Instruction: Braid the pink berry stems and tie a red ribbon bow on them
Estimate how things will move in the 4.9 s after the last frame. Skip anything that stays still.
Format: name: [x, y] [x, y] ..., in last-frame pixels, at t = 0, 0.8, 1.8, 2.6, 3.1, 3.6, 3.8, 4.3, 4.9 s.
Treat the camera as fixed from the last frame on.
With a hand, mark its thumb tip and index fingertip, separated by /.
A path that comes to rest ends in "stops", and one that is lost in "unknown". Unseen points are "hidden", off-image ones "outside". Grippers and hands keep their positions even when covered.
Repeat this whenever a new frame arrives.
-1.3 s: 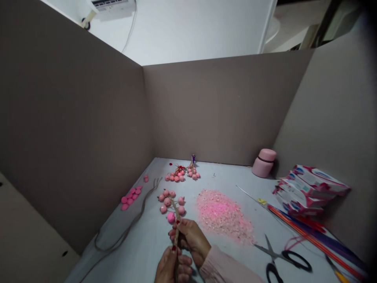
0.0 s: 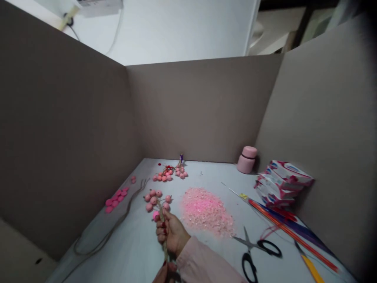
pink berry bunch with twine stems: [160, 211] [159, 216] [157, 204] [146, 218] [133, 235] [155, 235] [154, 238] [154, 234] [156, 231]
right hand: [162, 208]/[157, 218] [163, 219]/[155, 236] [168, 211]/[168, 221] [168, 211]/[166, 218] [160, 211]/[156, 215] [153, 216]/[151, 220] [152, 216]/[151, 230] [153, 224]/[147, 231] [156, 215]/[150, 226]

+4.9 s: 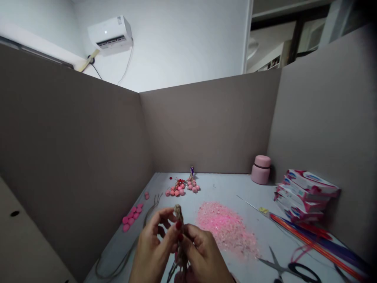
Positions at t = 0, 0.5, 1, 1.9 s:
pink berry bunch with twine stems: [180, 248] [176, 258] [175, 255] [173, 245]
left hand: [180, 221]/[179, 213] [176, 225]/[177, 240] [176, 221]/[178, 228] [166, 196]/[168, 199]
right hand: [178, 232]/[173, 243] [180, 230]/[169, 240] [174, 234]/[167, 244] [186, 231]/[167, 249]

